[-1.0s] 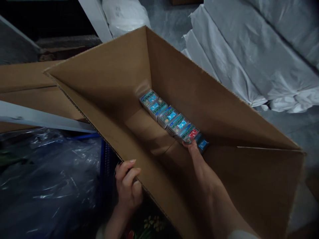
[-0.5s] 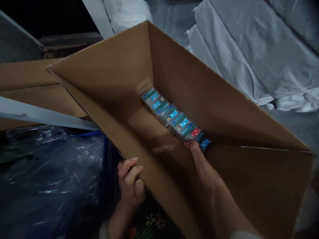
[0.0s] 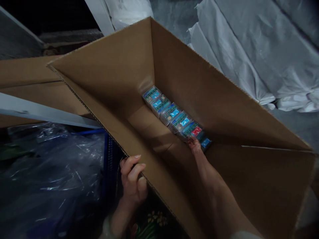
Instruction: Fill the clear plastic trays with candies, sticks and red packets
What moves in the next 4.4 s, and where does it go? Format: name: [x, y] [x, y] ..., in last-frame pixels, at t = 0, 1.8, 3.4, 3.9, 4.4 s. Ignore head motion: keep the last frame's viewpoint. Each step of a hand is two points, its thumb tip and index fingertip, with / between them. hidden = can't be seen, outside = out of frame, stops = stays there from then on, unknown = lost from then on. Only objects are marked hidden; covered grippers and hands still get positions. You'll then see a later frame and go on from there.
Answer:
large open cardboard box: [177, 126] [195, 122] [202, 126] [196, 127] [184, 131]
closed clear tray with red packet: [194, 131] [206, 143] hidden hidden hidden
left hand: [140, 175]/[144, 166] [146, 167]/[145, 164] [150, 163]/[149, 164] [149, 167]/[148, 164] [144, 169]/[146, 163]
right hand: [194, 134]/[192, 134] [199, 143]/[205, 140] unknown

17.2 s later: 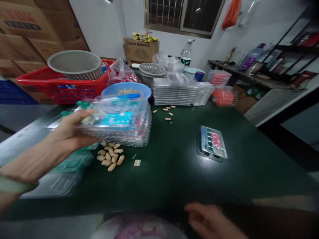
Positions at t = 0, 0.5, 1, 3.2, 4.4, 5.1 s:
stack of filled clear trays: [117, 119] [168, 127] [167, 129] [166, 132] stops
clear lid with green candies: [62, 166] [62, 166] [62, 166] [22, 189] [20, 236] [162, 173]
left hand: [99, 112]/[101, 110] [162, 120]/[160, 120] [165, 122]/[155, 110] [38, 182]/[41, 184] outside/[73, 158] [168, 177]/[171, 144]
right hand: [195, 223]/[186, 210] [216, 164]/[216, 155] [209, 155]/[210, 147] [92, 167]/[86, 167] [93, 221]/[93, 224] [197, 187]/[200, 176]

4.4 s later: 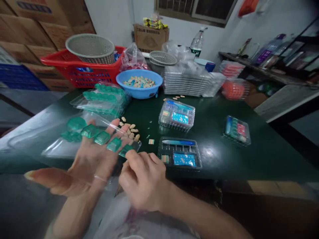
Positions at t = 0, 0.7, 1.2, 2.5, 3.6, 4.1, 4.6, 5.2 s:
clear tray with blue packet: [180, 154] [180, 154] [180, 154] [225, 149] hidden hidden hidden hidden
clear lid with green candies: [100, 146] [171, 133] [177, 145] [217, 147] hidden hidden hidden hidden
clear lid with green candies: [67, 141] [67, 141] [67, 141] [67, 141] [67, 141] [67, 141] [67, 141] [69, 147]
left hand: [43, 165]/[106, 120] [185, 145]/[185, 121] [186, 166]/[191, 138] [237, 163]/[230, 128] unknown
right hand: [125, 170]/[124, 173] [206, 161]/[209, 151] [207, 163]/[206, 153] [248, 155]/[243, 147] [250, 155]/[252, 151] unknown

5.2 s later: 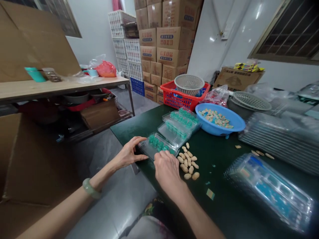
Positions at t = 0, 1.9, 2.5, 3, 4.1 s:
clear lid with green candies: [159, 148] hidden [220, 176] [205, 166] [202, 164]
right hand: [160, 160]/[157, 164] [223, 195]/[222, 185] [298, 203]/[297, 214] [312, 209]/[312, 209] [306, 195]/[315, 204]

